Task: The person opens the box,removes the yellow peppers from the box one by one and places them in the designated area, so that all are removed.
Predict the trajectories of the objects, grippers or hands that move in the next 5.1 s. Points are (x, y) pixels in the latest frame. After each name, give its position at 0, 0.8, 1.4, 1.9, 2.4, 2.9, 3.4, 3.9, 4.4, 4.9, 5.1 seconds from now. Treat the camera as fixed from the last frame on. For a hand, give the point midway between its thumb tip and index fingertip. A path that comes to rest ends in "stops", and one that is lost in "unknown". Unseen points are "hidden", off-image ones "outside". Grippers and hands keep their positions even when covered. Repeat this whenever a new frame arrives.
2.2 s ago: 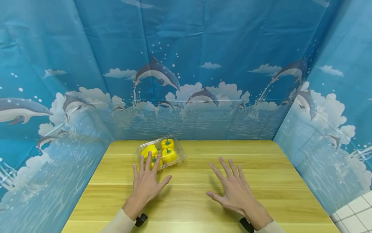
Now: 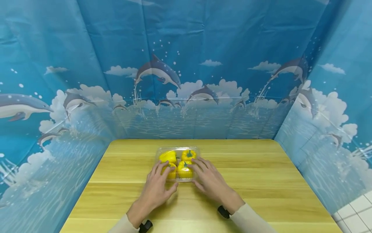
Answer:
clear plastic clamshell box: (178, 164) (190, 169) (195, 173) (200, 177) (201, 178) (202, 178) (202, 178) (203, 178) stops
yellow bell pepper: (185, 170) (198, 175) (204, 180) (209, 183) (210, 185) (213, 185) stops
yellow bell pepper: (189, 156) (200, 160) (207, 164) (211, 167) (213, 168) stops
left hand: (182, 176) (189, 182) (185, 180) (189, 186) (189, 187) (187, 187) (185, 191) (185, 195) stops
right hand: (195, 173) (208, 180) (215, 184) (222, 188) (217, 188) (198, 188) (184, 192) (186, 197) (189, 199) (190, 192) (191, 195)

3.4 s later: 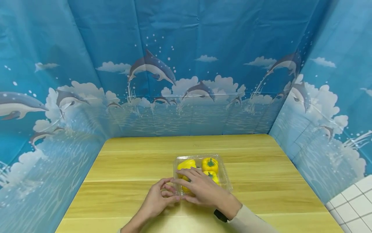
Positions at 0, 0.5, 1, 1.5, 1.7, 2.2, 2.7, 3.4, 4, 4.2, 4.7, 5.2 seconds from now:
right hand: (181, 190) (183, 195) (187, 196) (188, 190) (188, 192) (193, 193) (204, 191) (219, 186) (224, 186) (224, 184) (229, 177) (227, 171)

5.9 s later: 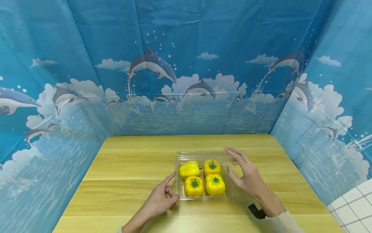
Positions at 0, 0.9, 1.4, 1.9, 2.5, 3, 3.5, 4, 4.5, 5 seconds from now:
right hand: (233, 158) (230, 147) (224, 150) (223, 156) (221, 158) (218, 165) (214, 178) (212, 186) stops

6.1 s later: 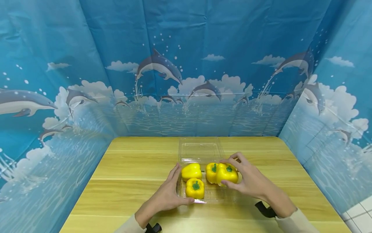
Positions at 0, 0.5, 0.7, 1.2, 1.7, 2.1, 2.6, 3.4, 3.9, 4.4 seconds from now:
yellow bell pepper: (227, 175) (234, 165) (237, 163) (242, 164) (242, 168) (242, 169) (241, 170) (243, 172) stops
right hand: (226, 172) (233, 163) (237, 161) (242, 161) (242, 165) (242, 166) (240, 167) (239, 166) (232, 167) (223, 170)

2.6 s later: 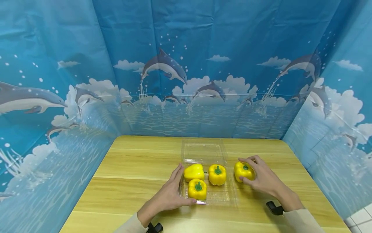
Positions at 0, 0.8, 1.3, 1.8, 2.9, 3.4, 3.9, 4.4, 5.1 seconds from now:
yellow bell pepper: (217, 175) (217, 175) (217, 175) (217, 175) (219, 177) (219, 177) (220, 174) (223, 168) (232, 160)
right hand: (244, 169) (242, 168) (236, 168) (226, 171) (220, 177) (220, 177) (221, 174) (225, 167) (235, 160)

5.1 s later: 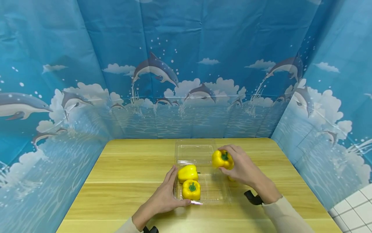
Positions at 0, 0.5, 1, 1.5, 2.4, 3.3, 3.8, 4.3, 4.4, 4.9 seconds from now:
yellow bell pepper: (222, 160) (229, 155) (237, 152) (247, 152) (255, 157) (257, 164) (256, 167) (255, 170) stops
right hand: (225, 159) (231, 155) (240, 152) (249, 151) (257, 156) (258, 163) (258, 167) (257, 170) stops

